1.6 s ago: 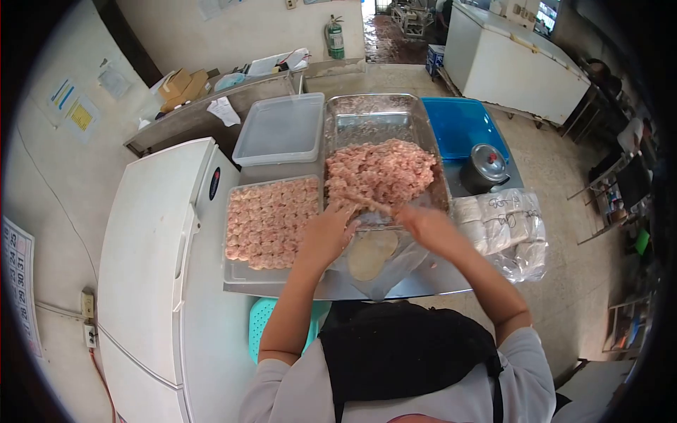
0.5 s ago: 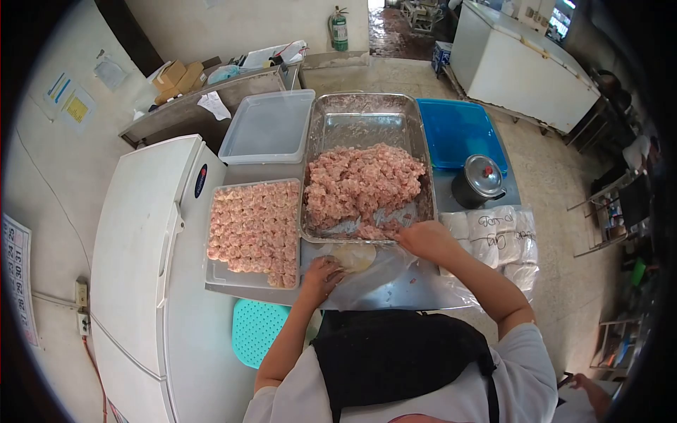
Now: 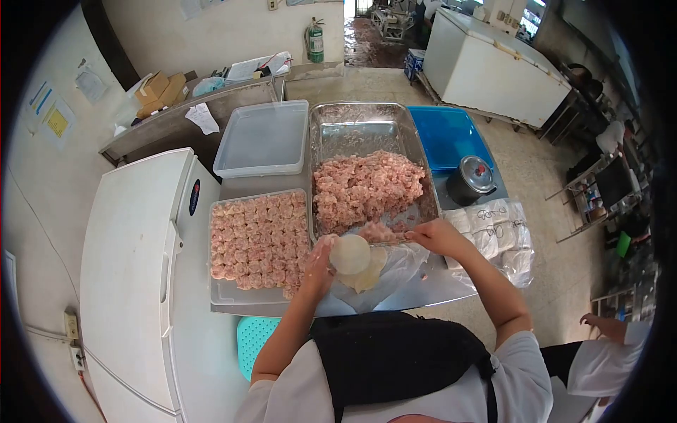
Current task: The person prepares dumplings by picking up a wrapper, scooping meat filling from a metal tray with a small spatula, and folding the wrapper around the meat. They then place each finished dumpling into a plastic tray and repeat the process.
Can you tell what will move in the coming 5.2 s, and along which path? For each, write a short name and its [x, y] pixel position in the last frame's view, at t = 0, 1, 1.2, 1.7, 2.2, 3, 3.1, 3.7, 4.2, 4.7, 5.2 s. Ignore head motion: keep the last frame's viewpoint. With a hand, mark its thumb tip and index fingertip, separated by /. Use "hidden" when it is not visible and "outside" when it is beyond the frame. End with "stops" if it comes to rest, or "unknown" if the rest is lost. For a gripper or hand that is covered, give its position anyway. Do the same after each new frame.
small spatula: [396, 236] [397, 208] [417, 192] [414, 191] [414, 220] [359, 261] [366, 271] [366, 281] [357, 279] [415, 226] [407, 225]
round dumpling wrapper: [350, 255] [348, 202] [366, 202] [357, 207] [374, 221] [272, 271] [267, 282] stops
left hand: [338, 247]/[342, 238] [330, 190]/[352, 182] [399, 201]/[380, 177] [389, 212]/[376, 193] [410, 240]/[404, 208] [275, 295]/[264, 263] [268, 302]/[260, 273] [265, 301]/[261, 272] [261, 300]/[260, 270] [273, 289]/[271, 278] [355, 270]/[350, 261]
right hand: [410, 238]/[420, 238] [433, 216]/[425, 204] [451, 201]/[441, 196] [447, 197]/[441, 183] [454, 221]/[445, 213] [387, 292]/[383, 275] [386, 299]/[385, 285] [380, 317]/[382, 307] [366, 311]/[367, 300] [443, 222]/[450, 223] [425, 224]/[430, 224]

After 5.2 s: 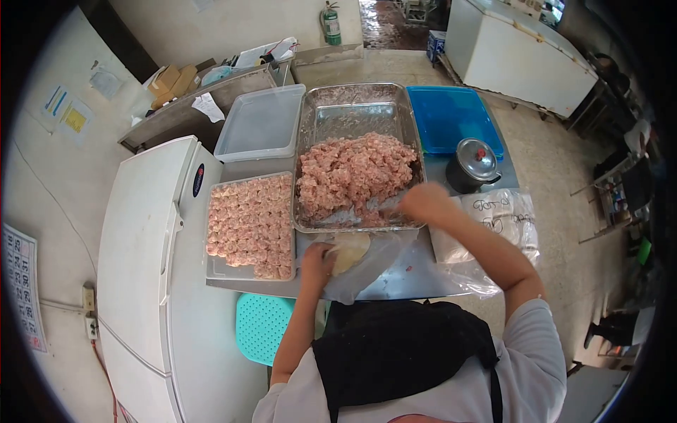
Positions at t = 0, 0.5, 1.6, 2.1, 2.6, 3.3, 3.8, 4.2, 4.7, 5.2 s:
small spatula: [391, 211] [389, 208] [414, 207] [414, 207] [414, 207] [396, 208] [380, 219] [353, 221] [351, 200] [342, 194]
round dumpling wrapper: hidden hidden hidden hidden hidden [347, 254] [300, 223] [283, 202] [317, 180] [316, 191]
left hand: [334, 255]/[330, 245] [364, 254]/[355, 237] [337, 251]/[344, 238] [284, 227]/[335, 223] [296, 246]/[296, 235] [343, 265]/[348, 255] [289, 219]/[295, 212] [273, 201]/[277, 193] [280, 166]/[317, 156] [275, 173]/[314, 167]
right hand: [407, 212]/[414, 211] [400, 212]/[402, 209] [351, 257]/[354, 237] [341, 248]/[334, 238] [338, 256]/[333, 245] [414, 206]/[412, 203] [394, 225]/[399, 222] [368, 223]/[379, 224] [355, 208]/[355, 195] [372, 209]/[369, 191]

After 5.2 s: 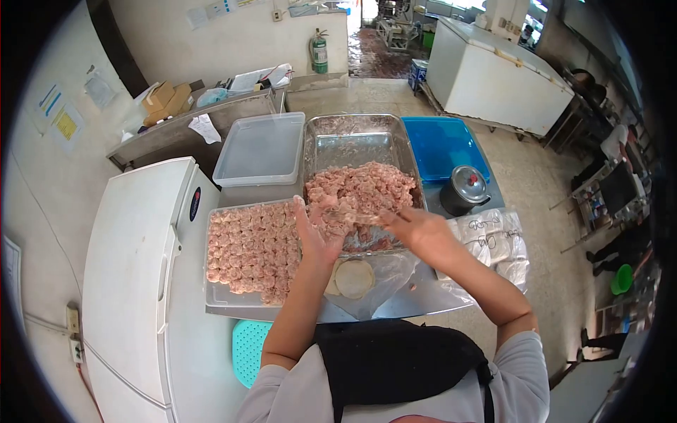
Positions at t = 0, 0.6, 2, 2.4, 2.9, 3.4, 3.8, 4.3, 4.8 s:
small spatula: [365, 219] [360, 245] [424, 189] [405, 213] [404, 229] [382, 252] [335, 301] [284, 315] [250, 317]
round dumpling wrapper: [333, 217] [319, 216] [367, 209] [356, 197] [369, 230] [318, 255] [299, 281] [258, 294] [229, 303]
left hand: [294, 199]/[330, 194] [320, 213]/[305, 196] [383, 216]/[367, 184] [340, 183]/[338, 167] [389, 239]/[381, 219] [329, 268]/[321, 255] [316, 298]/[308, 278] [268, 310]/[263, 294] [244, 320]/[241, 292]
right hand: [393, 232]/[390, 215] [381, 239]/[388, 240] [442, 198]/[438, 193] [424, 217]/[419, 207] [430, 234]/[423, 225] [410, 267]/[405, 256] [362, 316]/[364, 299] [314, 339]/[312, 321] [274, 337]/[275, 322]

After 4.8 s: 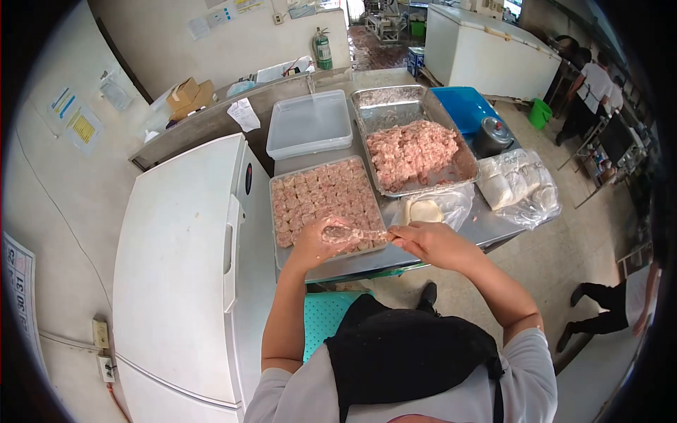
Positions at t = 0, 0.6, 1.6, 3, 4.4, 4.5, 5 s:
small spatula: [370, 235] [447, 235] [455, 214] [462, 173] [444, 145] [449, 146] [457, 142]
round dumpling wrapper: [337, 234] [327, 242] [316, 243] hidden hidden hidden hidden
round dumpling wrapper: [425, 213] [425, 213] [425, 213] [432, 212] [410, 151] [410, 153] [417, 145]
left hand: [358, 245]/[346, 222] [333, 254]/[317, 221] [317, 254]/[313, 231] [425, 202]/[423, 205] [399, 132]/[409, 130] [401, 134]/[410, 132] [404, 128]/[416, 128]
right hand: [400, 246]/[394, 235] [470, 256]/[467, 251] [476, 229]/[472, 222] [482, 177]/[483, 178] [460, 156]/[456, 147] [459, 152]/[455, 142] [478, 153]/[469, 144]

